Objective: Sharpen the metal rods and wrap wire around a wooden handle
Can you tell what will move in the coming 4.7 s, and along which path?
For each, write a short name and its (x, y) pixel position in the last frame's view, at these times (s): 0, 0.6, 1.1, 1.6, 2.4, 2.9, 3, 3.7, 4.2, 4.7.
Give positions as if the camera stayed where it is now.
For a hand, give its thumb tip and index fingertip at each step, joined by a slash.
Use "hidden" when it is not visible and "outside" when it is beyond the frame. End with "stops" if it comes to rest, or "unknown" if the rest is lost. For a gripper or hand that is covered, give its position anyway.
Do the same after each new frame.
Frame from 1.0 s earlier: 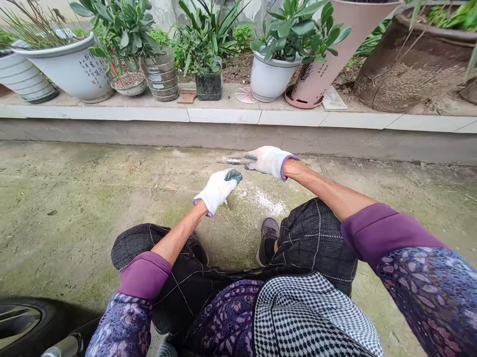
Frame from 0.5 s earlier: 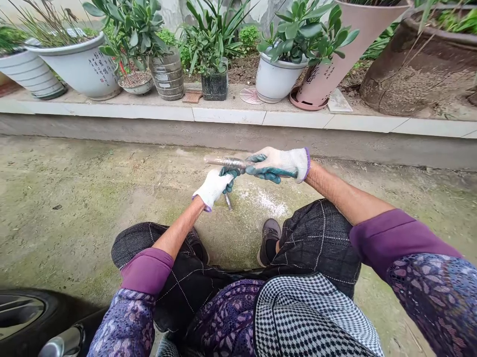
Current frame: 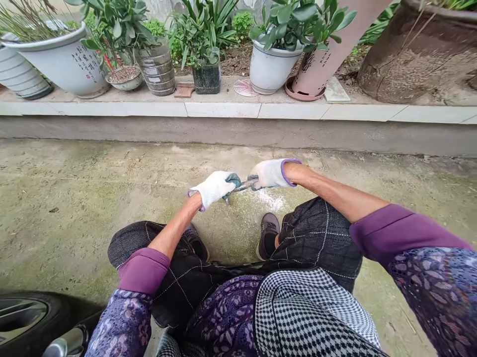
thick wooden handle wrapped with wire: (244, 184) (234, 152) hidden hidden (236, 148) (229, 149) (218, 154) (199, 149) (196, 154) (197, 155)
left hand: (234, 187)/(238, 189) (231, 169)/(236, 164) (237, 178)/(238, 179) (234, 180)/(237, 180) (231, 171)/(234, 169) (214, 156)/(214, 156) (219, 156)/(217, 160) (214, 157)/(213, 150) (210, 169)/(210, 163) (203, 165)/(202, 161)
right hand: (253, 188)/(255, 187) (240, 160)/(240, 159) unknown

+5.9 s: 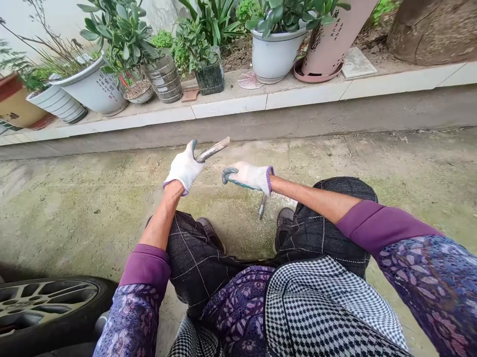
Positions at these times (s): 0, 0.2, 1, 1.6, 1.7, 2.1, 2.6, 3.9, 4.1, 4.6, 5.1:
thick wooden handle wrapped with wire: (201, 158) (209, 160) (224, 171) (219, 171) (225, 176) (225, 178) (215, 166) (211, 167) (211, 167) (223, 180) (211, 168)
left hand: (204, 160)/(198, 146) (208, 165)/(204, 165) (221, 175)/(219, 174) (215, 174)/(212, 175) (219, 179)/(215, 179) (223, 182)/(219, 181) (216, 172)/(215, 171) unknown
right hand: (229, 179)/(223, 185) (227, 182)/(226, 187) (238, 167)/(235, 171) (229, 174)/(229, 177) (233, 169)/(233, 171) (236, 163)/(233, 168) (227, 181)/(227, 183) (222, 182)/(221, 187) (221, 182)/(221, 186) (232, 166)/(232, 170) (209, 176)/(212, 176)

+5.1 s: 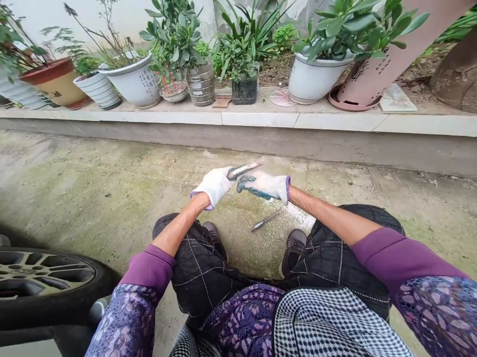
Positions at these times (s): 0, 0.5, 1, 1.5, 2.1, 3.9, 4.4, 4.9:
thick wooden handle wrapped with wire: (233, 174) (221, 156) (233, 154) (235, 158) (246, 165) (252, 203) (237, 174) (235, 166)
left hand: (234, 181)/(236, 177) (232, 160)/(237, 156) (242, 164)/(241, 164) (242, 165)/(240, 164) (250, 179)/(250, 171) (241, 207)/(242, 209) (238, 184)/(242, 185) (241, 181)/(249, 177)
right hand: (232, 181)/(233, 181) (238, 173)/(235, 177) (236, 174)/(232, 167) (239, 163)/(241, 160) (232, 172)/(246, 176) (254, 195)/(248, 197) (247, 193)/(241, 197) (249, 186)/(245, 190)

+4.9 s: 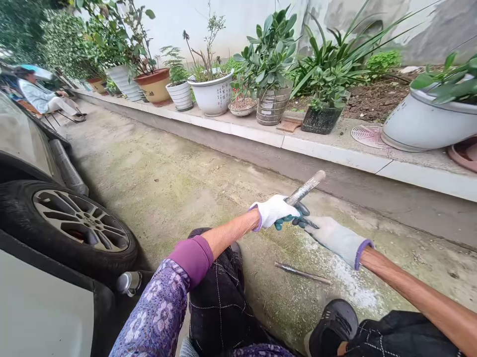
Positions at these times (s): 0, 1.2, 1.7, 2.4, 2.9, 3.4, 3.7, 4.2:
thick wooden handle wrapped with wire: (297, 196) (303, 222) (301, 230) (298, 242) (313, 212) (297, 233) (308, 241) (306, 203)
left hand: (300, 217)/(311, 214) (288, 216)/(291, 218) unknown
right hand: (304, 223)/(297, 225) (332, 211)/(322, 213) (320, 217)/(320, 219) (325, 230)/(319, 232) (314, 227)/(312, 229) (313, 236)/(306, 238) (319, 229)/(314, 233) (309, 225)/(303, 229)

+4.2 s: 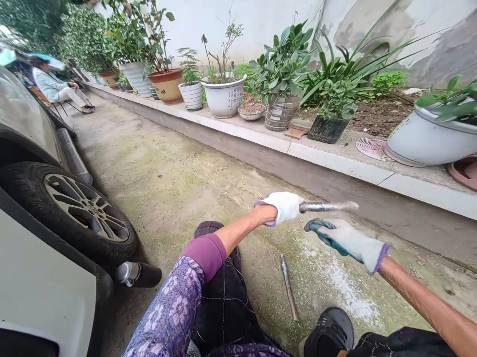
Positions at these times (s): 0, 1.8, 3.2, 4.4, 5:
thick wooden handle wrapped with wire: (309, 206) (303, 202) (290, 200) (290, 198) (298, 228)
left hand: (299, 212)/(297, 214) (297, 214)/(300, 216) (281, 205)/(278, 200) (280, 200)/(280, 201) (283, 216)/(283, 220)
right hand: (311, 227)/(304, 232) (309, 220)/(302, 223) (302, 227)/(297, 231) (306, 226)/(301, 228) (326, 216)/(317, 219)

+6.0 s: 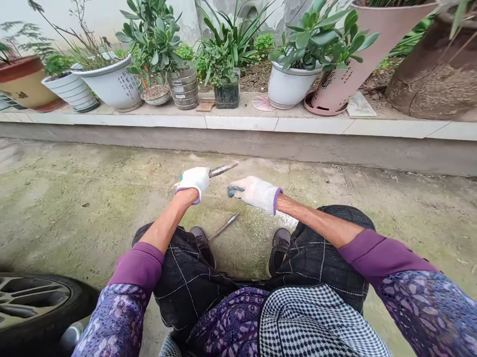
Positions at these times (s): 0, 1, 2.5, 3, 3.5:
thick wooden handle wrapped with wire: (212, 173) (214, 172) (232, 190) (213, 179) (220, 190)
left hand: (213, 180)/(209, 180) (210, 179)/(207, 179) (224, 197)/(226, 198) (206, 185)/(208, 185) (209, 193)/(211, 194)
right hand: (232, 194)/(231, 199) (227, 192)/(226, 196) (235, 171)/(232, 176) (223, 199)/(223, 206) unknown

